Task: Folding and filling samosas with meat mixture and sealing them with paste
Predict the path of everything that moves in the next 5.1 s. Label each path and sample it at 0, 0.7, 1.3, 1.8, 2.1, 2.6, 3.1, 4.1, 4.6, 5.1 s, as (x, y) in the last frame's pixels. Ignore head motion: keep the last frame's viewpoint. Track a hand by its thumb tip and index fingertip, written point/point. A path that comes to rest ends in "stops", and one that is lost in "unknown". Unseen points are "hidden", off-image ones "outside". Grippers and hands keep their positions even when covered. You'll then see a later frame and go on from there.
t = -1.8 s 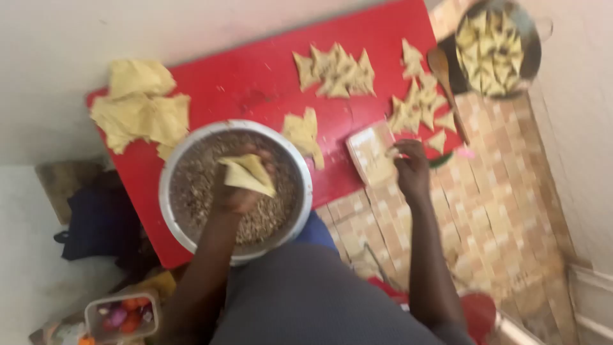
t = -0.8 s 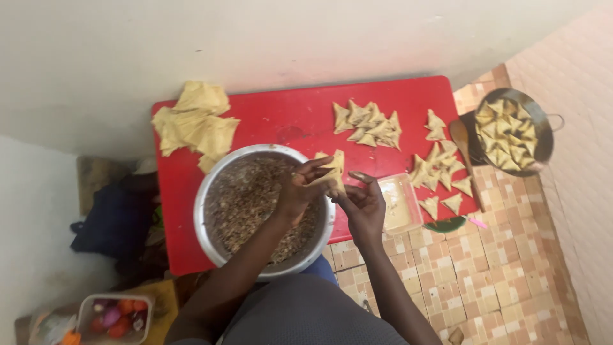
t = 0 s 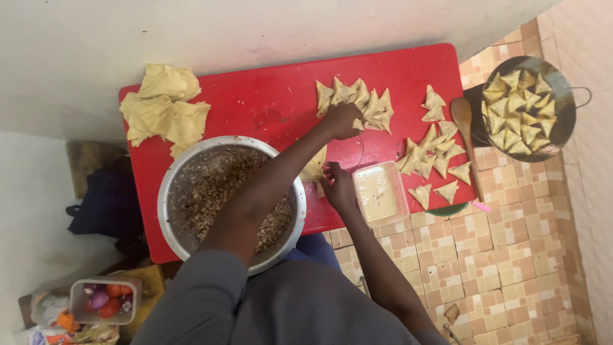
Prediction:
samosa pastry: hidden (307, 128) (258, 176) (217, 197) (200, 199) (188, 200) (209, 194) (211, 206) (193, 200) (213, 192)
metal spoon: hidden hidden (245, 211) (245, 211) (246, 207) (256, 192) (221, 208) (196, 167) (210, 182) (222, 195)
left hand: (359, 132)/(362, 119) (298, 165)/(304, 147) (242, 170)/(249, 166) (224, 197)/(213, 170) (223, 239)/(207, 180) (195, 225)/(185, 183) (214, 220)/(208, 180) (228, 228)/(229, 194) (201, 218)/(199, 187) (221, 214)/(212, 177)
right hand: (321, 178)/(326, 165) (312, 151)/(319, 138) (258, 177)/(266, 157) (222, 179)/(225, 162) (249, 183)/(251, 181) (268, 193)/(273, 191) (245, 212)/(243, 203) (203, 188)/(219, 173) (264, 211)/(266, 207) (243, 204)/(241, 201)

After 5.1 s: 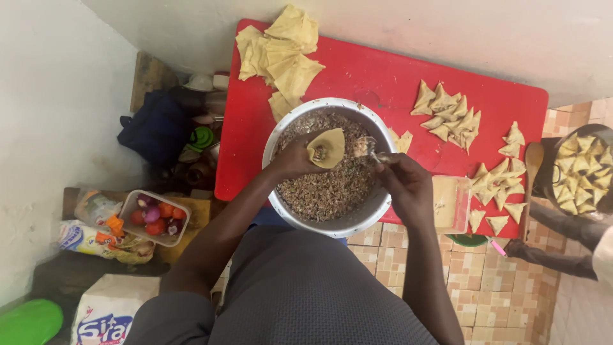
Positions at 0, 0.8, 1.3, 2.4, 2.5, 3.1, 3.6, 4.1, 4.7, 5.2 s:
samosa pastry: (327, 149) (333, 154) (335, 140) (372, 159) (380, 154) (396, 158) (428, 182) (400, 148) (456, 156) (443, 129)
left hand: (329, 171)/(329, 134) (337, 183)/(338, 147) (346, 167)/(340, 152) (375, 132)/(393, 131) (383, 158)/(384, 148) (401, 160)/(405, 148) (425, 193)/(436, 170) (393, 143)/(392, 133) (459, 168)/(454, 163) (442, 138)/(449, 126)
right hand: (376, 168)/(376, 165) (346, 140)/(357, 124) (351, 167)/(348, 130) (373, 167)/(387, 152) (389, 168)/(404, 154) (434, 213)/(432, 206) (489, 208)/(500, 200) (410, 173)/(416, 172) (461, 202)/(477, 200) (402, 172)/(406, 161)

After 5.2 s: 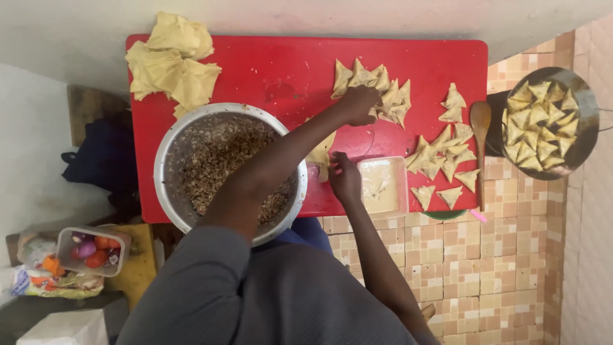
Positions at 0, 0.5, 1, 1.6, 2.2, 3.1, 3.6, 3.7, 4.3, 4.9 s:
samosa pastry: hidden (316, 135) (288, 147) (228, 172) (174, 170) (218, 176) (194, 191) (198, 194) (192, 171) (197, 187)
metal spoon: hidden hidden hidden hidden hidden (237, 166) (217, 164) (211, 163) hidden hidden
left hand: (374, 120)/(380, 106) (275, 156)/(280, 148) (287, 156)/(295, 142) (227, 192)/(234, 152) (183, 201)/(164, 143) (223, 202)/(215, 158) (207, 220)/(188, 150) (214, 216)/(200, 159) (212, 202)/(209, 180) (218, 211)/(225, 187)
right hand: (329, 166)/(332, 154) (323, 143)/(326, 131) (289, 155)/(292, 148) (238, 166)/(243, 146) (272, 183)/(275, 182) (253, 183)/(252, 182) (231, 167)/(239, 163) (196, 175)/(207, 165) (217, 199)/(191, 169) (204, 195)/(202, 184)

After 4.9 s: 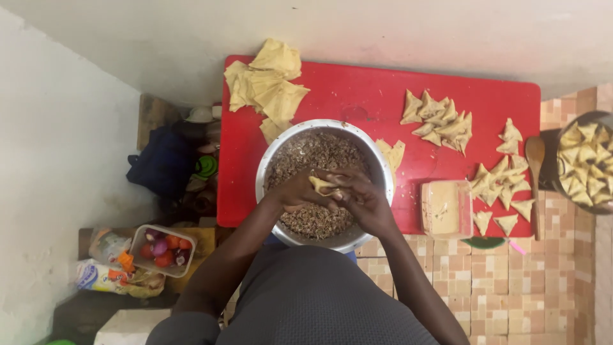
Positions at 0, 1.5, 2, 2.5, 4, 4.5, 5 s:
samosa pastry: (324, 186) (406, 188) (387, 166) (454, 109) hidden hidden hidden
samosa pastry: hidden hidden hidden hidden (360, 169) (332, 175) (326, 179)
left hand: (337, 210)/(345, 188) (405, 195)/(414, 173) (388, 161)/(385, 143) (465, 111)/(453, 113) (358, 181)/(354, 148) (328, 188)/(337, 152) (333, 189)/(336, 155)
right hand: (335, 193)/(334, 183) (461, 204)/(471, 190) (386, 190)/(414, 178) (459, 195)/(471, 187) (371, 168)/(380, 154) (343, 170)/(353, 152) (332, 170)/(338, 160)

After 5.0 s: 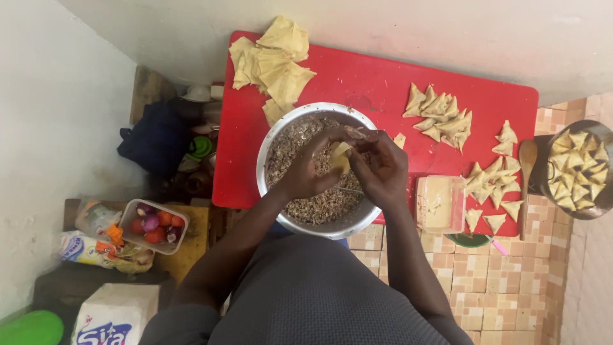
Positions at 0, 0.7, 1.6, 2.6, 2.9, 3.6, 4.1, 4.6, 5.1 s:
samosa pastry: (340, 158) (351, 165) (330, 149) (321, 148) (337, 149) (351, 169) (357, 165) (346, 142) (350, 158)
metal spoon: (349, 190) (349, 190) (349, 190) (366, 159) (367, 148) (376, 142) (384, 137) hidden hidden
left hand: (346, 170)/(352, 135) (352, 186)/(353, 150) (335, 176)/(333, 133) (320, 171)/(328, 133) (340, 178)/(349, 134) (355, 174)/(362, 152) (358, 185)/(362, 162) (353, 169)/(356, 151) (354, 172)/(360, 163)
right hand: (347, 149)/(354, 139) (368, 137)/(373, 126) (349, 171)/(354, 168) (377, 168)/(378, 166) (371, 162)/(372, 159) (362, 149)/(368, 143) (376, 143)/(380, 135) (362, 176)/(360, 137) (356, 161)/(362, 153)

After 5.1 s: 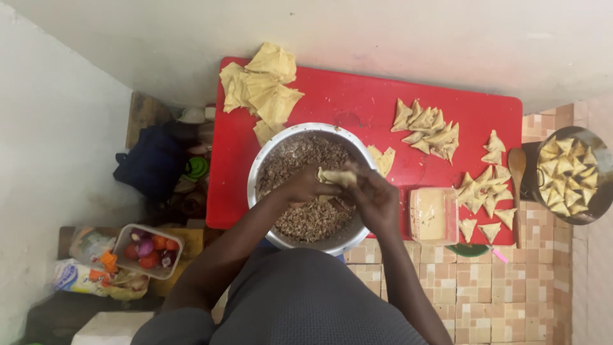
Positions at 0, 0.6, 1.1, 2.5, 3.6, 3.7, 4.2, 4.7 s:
samosa pastry: (336, 178) (376, 189) (388, 176) (397, 187) hidden hidden hidden hidden
samosa pastry: hidden hidden hidden hidden (397, 160) (393, 160) (407, 146) (360, 176)
left hand: (341, 191)/(347, 183) (376, 184)/(381, 176) (386, 178)/(384, 169) (404, 195)/(406, 169) (391, 146)/(392, 134) (373, 156)/(377, 145) (375, 171)/(372, 150) (342, 163)/(347, 165)
right hand: (342, 182)/(347, 174) (390, 194)/(399, 187) (424, 224)/(425, 213) (394, 201)/(418, 187) (374, 189)/(373, 171) (375, 186)/(373, 181) (389, 161)/(393, 151) (361, 175)/(367, 161)

